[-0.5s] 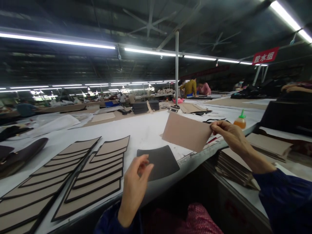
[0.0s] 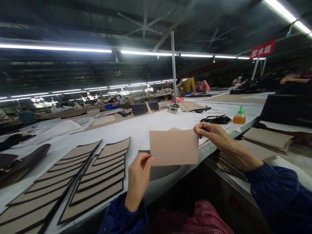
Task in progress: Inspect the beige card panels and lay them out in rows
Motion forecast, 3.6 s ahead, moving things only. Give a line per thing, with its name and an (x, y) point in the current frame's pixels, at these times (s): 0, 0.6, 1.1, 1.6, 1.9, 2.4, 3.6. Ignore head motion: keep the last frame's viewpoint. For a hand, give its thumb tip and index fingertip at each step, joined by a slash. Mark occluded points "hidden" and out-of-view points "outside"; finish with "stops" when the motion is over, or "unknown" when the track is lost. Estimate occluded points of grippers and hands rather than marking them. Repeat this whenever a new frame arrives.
large beige card panel: (174, 147) (154, 148) (154, 160) (155, 149) (159, 157) (160, 157) (160, 159)
left hand: (151, 157)/(151, 161) (137, 161)/(137, 169) (138, 171)/(137, 179) (139, 157)/(139, 163) (143, 164)/(142, 170) (142, 166)/(141, 170) (142, 167)/(143, 170)
right hand: (195, 129)/(197, 133) (180, 132)/(179, 134) (176, 158)/(179, 161) (173, 146)/(177, 142) (177, 156)/(178, 151) (177, 156)/(176, 151) (178, 158)/(172, 159)

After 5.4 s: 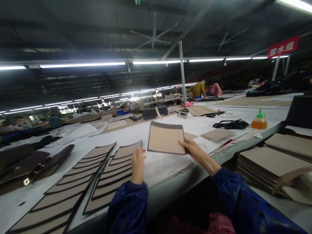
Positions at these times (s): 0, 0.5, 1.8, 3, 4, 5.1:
large beige card panel: (166, 140) (158, 143) (171, 158) (158, 147) (156, 146) (161, 147)
dark gray curved panel: (166, 138) (158, 141) (169, 158) (157, 146) (154, 145) (160, 146)
right hand: (178, 142)/(177, 141) (169, 149)/(169, 145) (166, 137)/(172, 139) (175, 143)/(179, 145) (173, 145)/(173, 146) (172, 160)/(171, 157)

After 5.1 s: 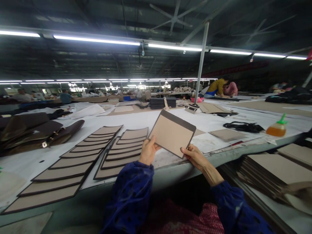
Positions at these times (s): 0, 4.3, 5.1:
dark gray curved panel: (172, 133) (176, 148) (175, 147)
small beige card panel: (198, 132) (198, 132) (190, 128)
left hand: (156, 135)/(158, 136) (165, 142)/(160, 130) (163, 143)/(162, 135)
right hand: (181, 149)/(180, 146) (179, 126)/(178, 125) (191, 131)/(190, 131)

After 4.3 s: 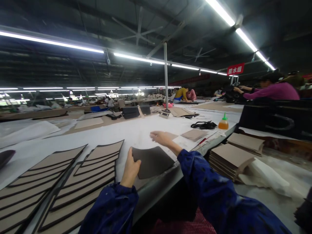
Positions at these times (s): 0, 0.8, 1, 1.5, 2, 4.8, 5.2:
small beige card panel: (170, 136) (164, 136) (162, 130) (143, 150) (147, 143) (152, 163) (152, 163)
left hand: (140, 157)/(134, 144) (139, 158)/(137, 149) (140, 152)/(139, 149) (139, 151)/(140, 152) (134, 150)/(134, 153) (136, 166)/(136, 167) (136, 166)/(136, 168)
right hand: (153, 136)/(152, 135) (166, 138)/(165, 138) (165, 126)/(165, 127) (151, 141)/(151, 143) (159, 127)/(154, 125) (170, 160)/(167, 161) (172, 161)/(167, 163)

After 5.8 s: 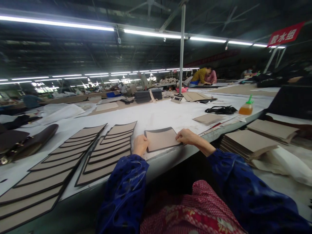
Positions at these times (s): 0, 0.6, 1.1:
left hand: (148, 141)/(148, 143) (148, 141)/(148, 143) (152, 142)/(157, 142)
right hand: (181, 140)/(176, 141) (180, 141)/(177, 141) (180, 142)/(175, 134)

